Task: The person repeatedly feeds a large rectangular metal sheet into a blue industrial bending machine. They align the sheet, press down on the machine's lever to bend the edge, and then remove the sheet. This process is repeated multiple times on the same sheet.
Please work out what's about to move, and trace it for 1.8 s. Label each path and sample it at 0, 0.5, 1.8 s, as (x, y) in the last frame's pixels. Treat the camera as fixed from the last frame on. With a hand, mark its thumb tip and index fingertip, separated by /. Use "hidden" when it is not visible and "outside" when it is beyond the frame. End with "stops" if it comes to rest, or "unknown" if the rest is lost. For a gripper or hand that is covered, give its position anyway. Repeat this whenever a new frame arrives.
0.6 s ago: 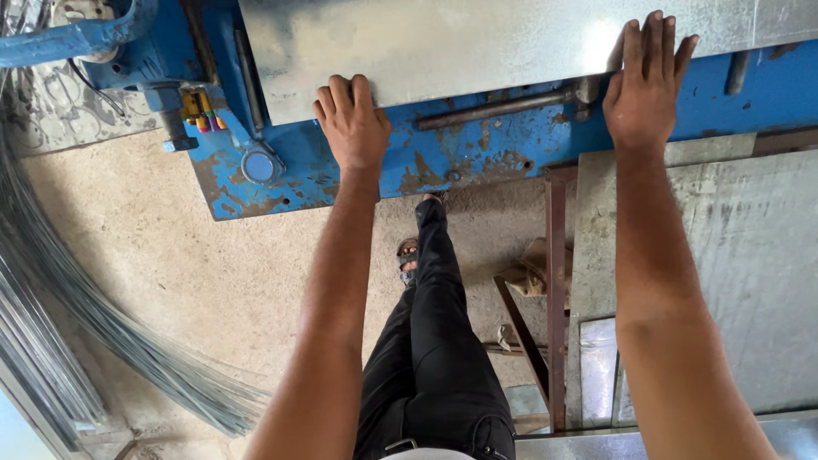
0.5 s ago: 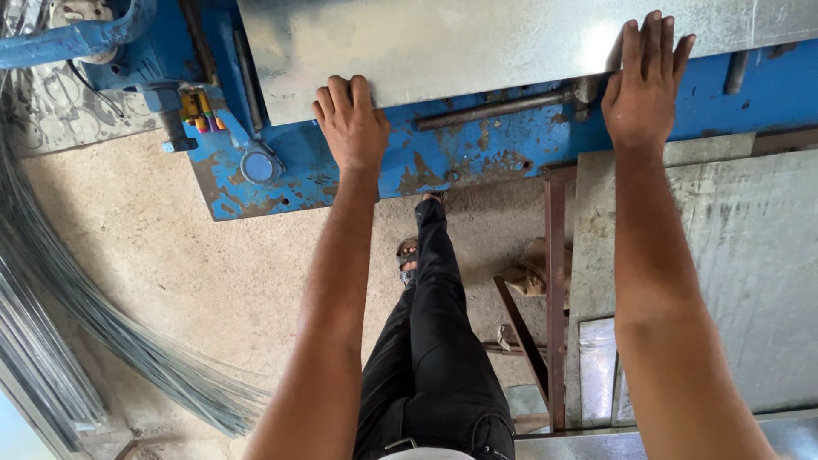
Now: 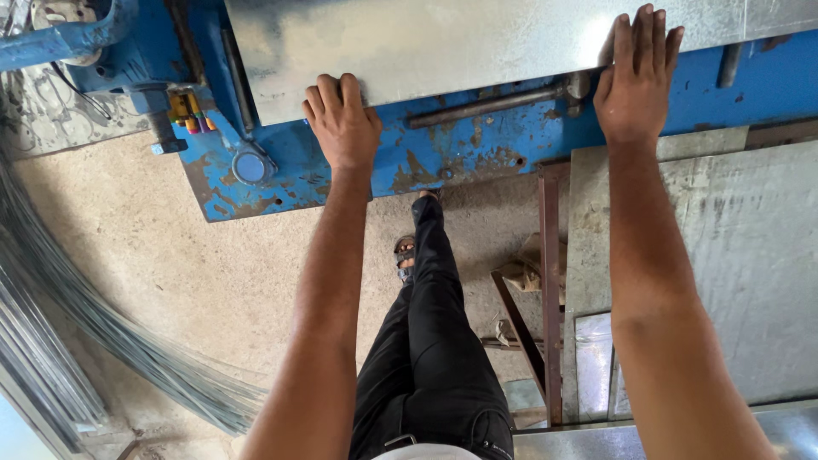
right hand: (622, 63)/(624, 19) (625, 62)/(624, 17) (583, 70)/(609, 23)

